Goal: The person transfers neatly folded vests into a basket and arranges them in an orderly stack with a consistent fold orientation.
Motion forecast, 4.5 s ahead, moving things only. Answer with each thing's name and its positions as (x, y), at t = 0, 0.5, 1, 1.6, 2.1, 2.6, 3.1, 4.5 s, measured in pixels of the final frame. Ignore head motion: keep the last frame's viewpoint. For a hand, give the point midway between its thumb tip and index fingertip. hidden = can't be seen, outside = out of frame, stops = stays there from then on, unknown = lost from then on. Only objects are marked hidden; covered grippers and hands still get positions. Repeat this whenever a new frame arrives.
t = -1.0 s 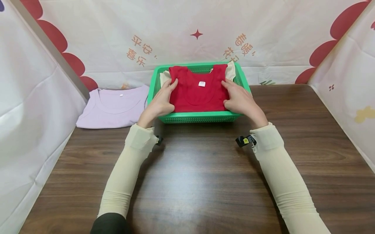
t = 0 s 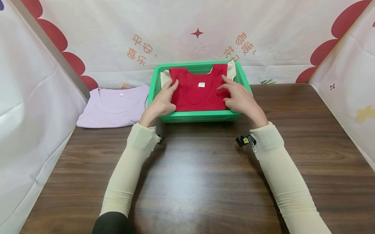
left hand: (182, 92) (182, 93) (187, 98) (188, 102) (185, 100) (179, 90) (168, 90) (93, 106)
right hand: (226, 96) (225, 97) (225, 96) (229, 90) (229, 95) (238, 84) (226, 86) (139, 129)

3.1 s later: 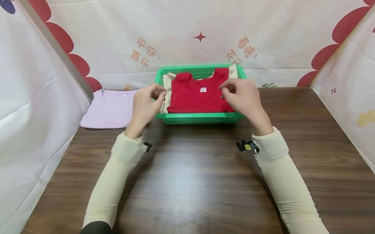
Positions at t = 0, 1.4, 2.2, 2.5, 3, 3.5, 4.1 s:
lilac folded vest: (113, 109) (113, 109) (118, 111) (118, 111) (118, 113) (118, 120) (118, 121)
left hand: (171, 92) (97, 107) (99, 115) (97, 118) stops
right hand: (228, 88) (142, 130) (148, 136) (150, 136) (154, 132) (149, 143) (148, 125)

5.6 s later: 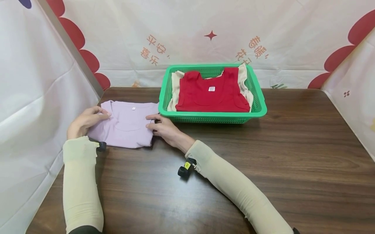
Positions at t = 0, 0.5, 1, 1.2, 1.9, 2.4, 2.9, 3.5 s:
lilac folded vest: (126, 124) (127, 125) (124, 124) (122, 123) (123, 112) (132, 102) (153, 95) (177, 92)
left hand: (115, 116) (112, 117) (109, 115) (108, 111) (109, 99) (112, 92) (130, 86) (152, 87)
right hand: (151, 122) (157, 123) (154, 120) (151, 119) (154, 107) (168, 97) (191, 85) (212, 78)

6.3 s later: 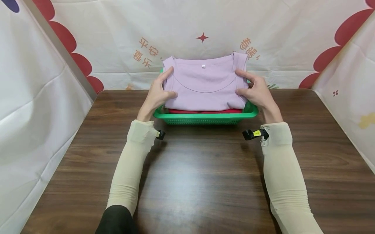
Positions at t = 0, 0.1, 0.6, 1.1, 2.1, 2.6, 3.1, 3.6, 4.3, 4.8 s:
left hand: (180, 81) (181, 82) (181, 82) (182, 83) (181, 86) (181, 87) (182, 87) stops
right hand: (241, 80) (241, 80) (242, 80) (243, 82) (238, 84) (237, 85) (236, 86) (236, 86) (234, 86) (235, 92)

